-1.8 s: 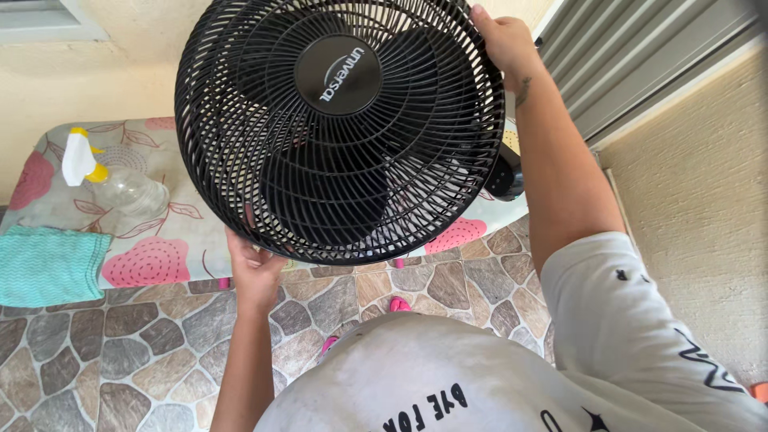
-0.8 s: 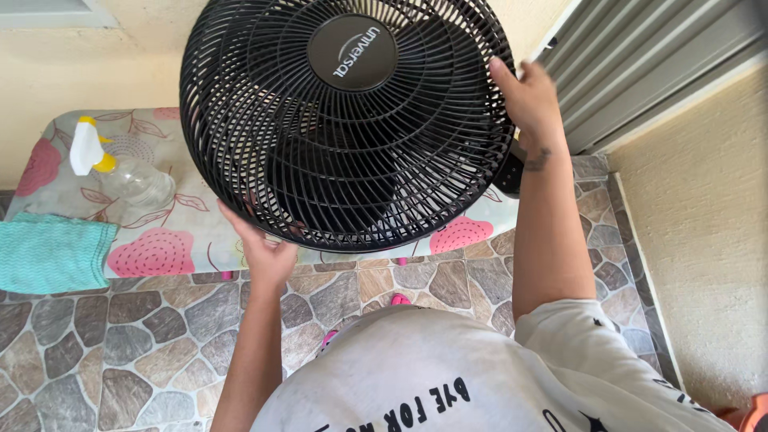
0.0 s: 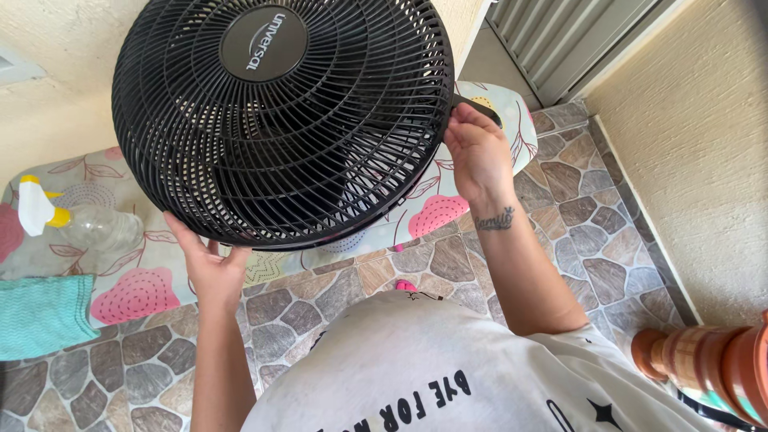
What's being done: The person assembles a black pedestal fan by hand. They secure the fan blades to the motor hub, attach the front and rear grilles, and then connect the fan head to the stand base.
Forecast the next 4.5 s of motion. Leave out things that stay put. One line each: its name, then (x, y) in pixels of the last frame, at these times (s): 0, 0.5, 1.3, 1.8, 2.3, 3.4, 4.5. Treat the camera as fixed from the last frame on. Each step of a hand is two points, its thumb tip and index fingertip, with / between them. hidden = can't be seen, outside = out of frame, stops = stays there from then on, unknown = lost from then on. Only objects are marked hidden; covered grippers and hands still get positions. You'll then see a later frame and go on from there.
black fan with round grille: (283, 102) (284, 99) (253, 123) (273, 128) (265, 135) (277, 117) (296, 103)
round black logo cap: (264, 43) (255, 53) (208, 86) (227, 87) (216, 96) (237, 76) (237, 51)
left hand: (249, 237)/(163, 216) (232, 254)/(174, 218) (214, 287)/(164, 258) (165, 286)/(160, 259) (123, 274)/(139, 258) (183, 240)/(153, 227) (144, 242)/(177, 204)
right hand: (457, 124)/(457, 103) (452, 113)/(443, 115) (411, 118)/(423, 112) (420, 91)/(419, 75) (417, 99)/(408, 81) (331, 88)/(320, 23) outside

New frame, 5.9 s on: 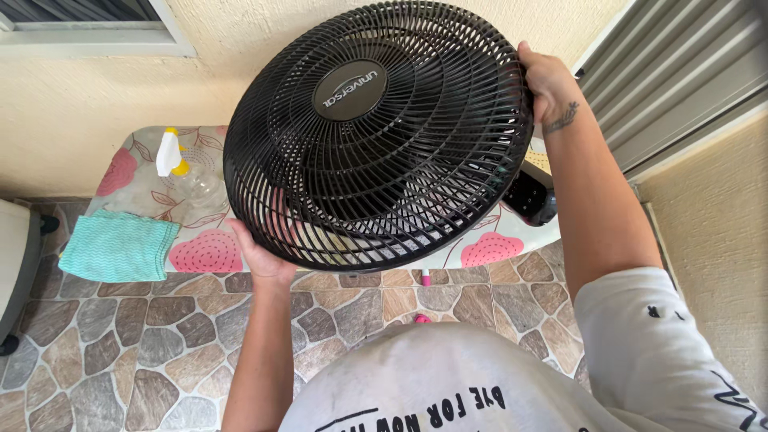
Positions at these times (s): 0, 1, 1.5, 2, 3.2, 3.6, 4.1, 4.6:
black fan with round grille: (377, 134) (387, 143) (402, 125) (406, 128) (407, 135) (397, 141) (384, 139) (367, 143)
round black logo cap: (349, 90) (374, 97) (385, 77) (392, 73) (394, 77) (392, 76) (383, 81) (373, 82)
left hand: (222, 223)/(267, 187) (224, 207)/(253, 184) (237, 174)/(259, 165) (223, 145)/(244, 153) (241, 54)/(256, 79) (167, 53)/(227, 65) (226, 208)/(227, 177) (205, 167)/(216, 141)
right hand: (526, 44)/(507, 68) (550, 90)/(525, 94) (567, 82)/(541, 81) (563, 76)/(539, 73) (561, 79)/(542, 81) (556, 84)/(539, 83) (569, 122)/(556, 128) (583, 104)/(534, 100)

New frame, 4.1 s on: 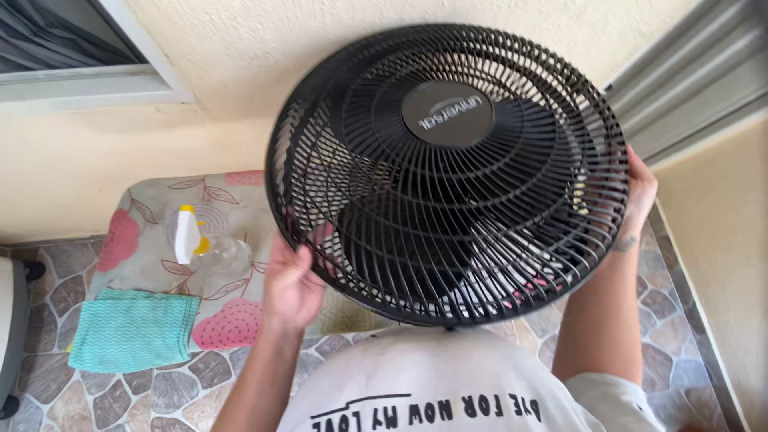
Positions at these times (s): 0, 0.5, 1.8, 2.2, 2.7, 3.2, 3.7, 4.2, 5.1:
black fan with round grille: (446, 172) (435, 177) (450, 170) (465, 169) (441, 171) (436, 161) (427, 164) (433, 175) (411, 191)
round black logo cap: (448, 114) (445, 118) (437, 119) (458, 119) (440, 126) (435, 108) (425, 115) (433, 132) hidden
left hand: (298, 249)/(295, 215) (274, 206)/(282, 178) (259, 173)/(303, 157) (264, 171)/(309, 149) (259, 167)/(303, 148) (275, 168)/(308, 155) (264, 163)/(295, 148) (271, 161)/(300, 147) (313, 249)/(309, 221)
right hand: (628, 149)/(615, 156) (659, 136)/(601, 131) (621, 133)/(616, 144) (634, 147)/(616, 148) (626, 165)/(612, 155) (631, 178)/(625, 157) (601, 179)/(604, 157) (596, 215)/(575, 198) (511, 266)/(487, 282)

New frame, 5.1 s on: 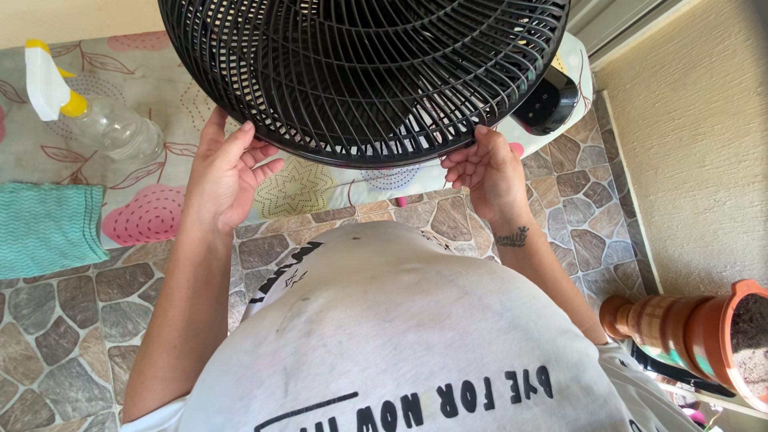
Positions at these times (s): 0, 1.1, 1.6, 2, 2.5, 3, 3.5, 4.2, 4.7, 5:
black fan with round grille: (366, 36) (396, 30) (409, 17) (385, 22) (391, 17) outside outside outside stops
round black logo cap: hidden hidden outside outside outside outside outside outside (416, 3) outside
left hand: (249, 124)/(238, 92) (273, 112)/(291, 137) (277, 112)/(291, 134) (242, 124)/(236, 123) (433, 59)/outside (460, 54)/outside (468, 56)/outside (475, 93)/(435, 17) (474, 123)/(438, 52) (482, 109)/(449, 37)
right hand: (485, 128)/(459, 150) (525, 121)/(498, 150) (521, 123)/(494, 150) (501, 144)/(486, 165) (526, 88)/(527, 63) (527, 93)/(518, 90) (547, 90)/(555, 73) outside outside outside

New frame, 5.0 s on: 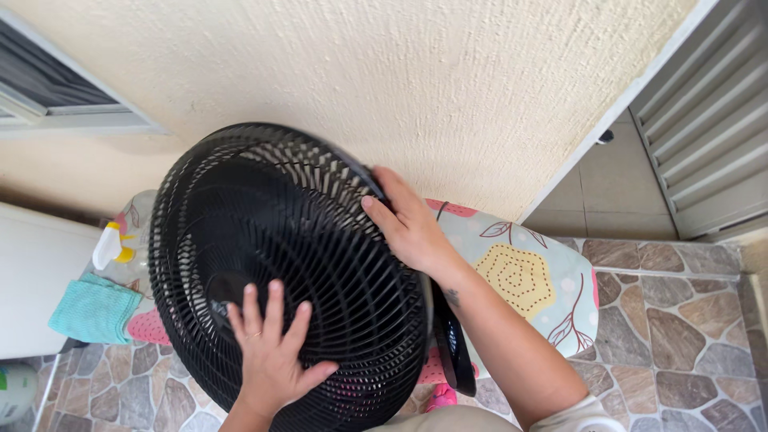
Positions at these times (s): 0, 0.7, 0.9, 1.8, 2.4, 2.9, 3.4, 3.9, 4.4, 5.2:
black fan with round grille: (288, 278) (338, 251) (333, 235) (228, 224) (234, 214) (221, 208) (253, 227) (245, 219) (276, 241) (310, 254)
round black logo cap: (228, 300) (336, 246) (336, 221) (225, 202) (223, 196) (208, 196) (248, 213) (241, 219) (289, 242) (327, 231)
left hand: (336, 364)/(306, 300) (148, 257)/(162, 249) (181, 248)/(203, 242) (213, 251)/(230, 243) (224, 246)/(247, 239) (209, 239)/(229, 242) (245, 166)/(291, 171) (243, 164)/(271, 157) (277, 142)/(293, 146) (243, 239)/(231, 196)
right hand: (362, 205)/(372, 169) (390, 146)/(408, 119) (406, 120)/(433, 99) (194, 223)/(211, 160) (221, 230)/(249, 175) (216, 228)/(241, 175) (231, 232)/(244, 195) (230, 240)/(241, 201) (221, 251)/(225, 210) (367, 205)/(408, 177)

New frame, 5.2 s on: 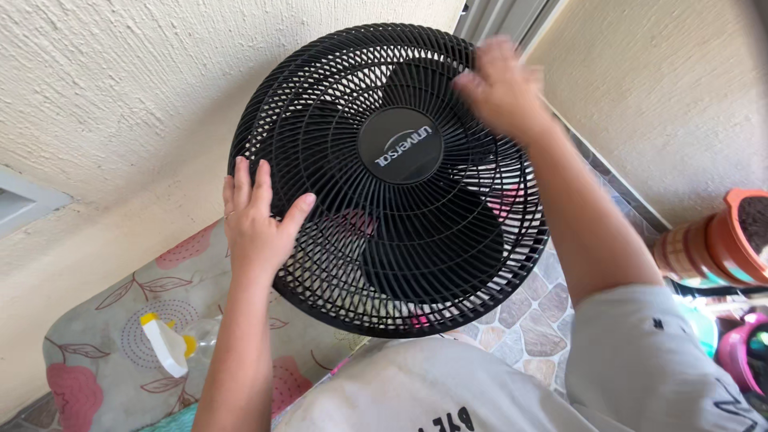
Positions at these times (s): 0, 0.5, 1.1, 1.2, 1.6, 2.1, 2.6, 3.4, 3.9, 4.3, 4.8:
black fan with round grille: (391, 180) (424, 188) (422, 187) (420, 185) (424, 180) (413, 174) (418, 168) (456, 174) (455, 179) (467, 193) (481, 193)
round black logo cap: (401, 145) (389, 152) (389, 147) (388, 144) (372, 149) (360, 132) (357, 128) (401, 108) (441, 137) (367, 88) (416, 99)
left hand: (309, 201)/(264, 165) (310, 183)/(269, 149) (407, 173)/(374, 126) (404, 172)/(373, 124) (395, 156)/(364, 124) (378, 148)/(355, 110) (356, 121)/(331, 99) (400, 134)/(378, 108) (404, 151)/(430, 123) (377, 123)/(344, 91) (398, 118)/(371, 93)
right hand: (437, 95)/(455, 57) (444, 165)/(432, 114) (443, 154)/(433, 119) (442, 155)/(431, 118) (435, 146)/(422, 118) (417, 130)/(390, 124) (415, 118)/(404, 88) (433, 107)/(428, 70) (449, 110)/(438, 98) (457, 104)/(439, 95) (438, 88)/(421, 87)

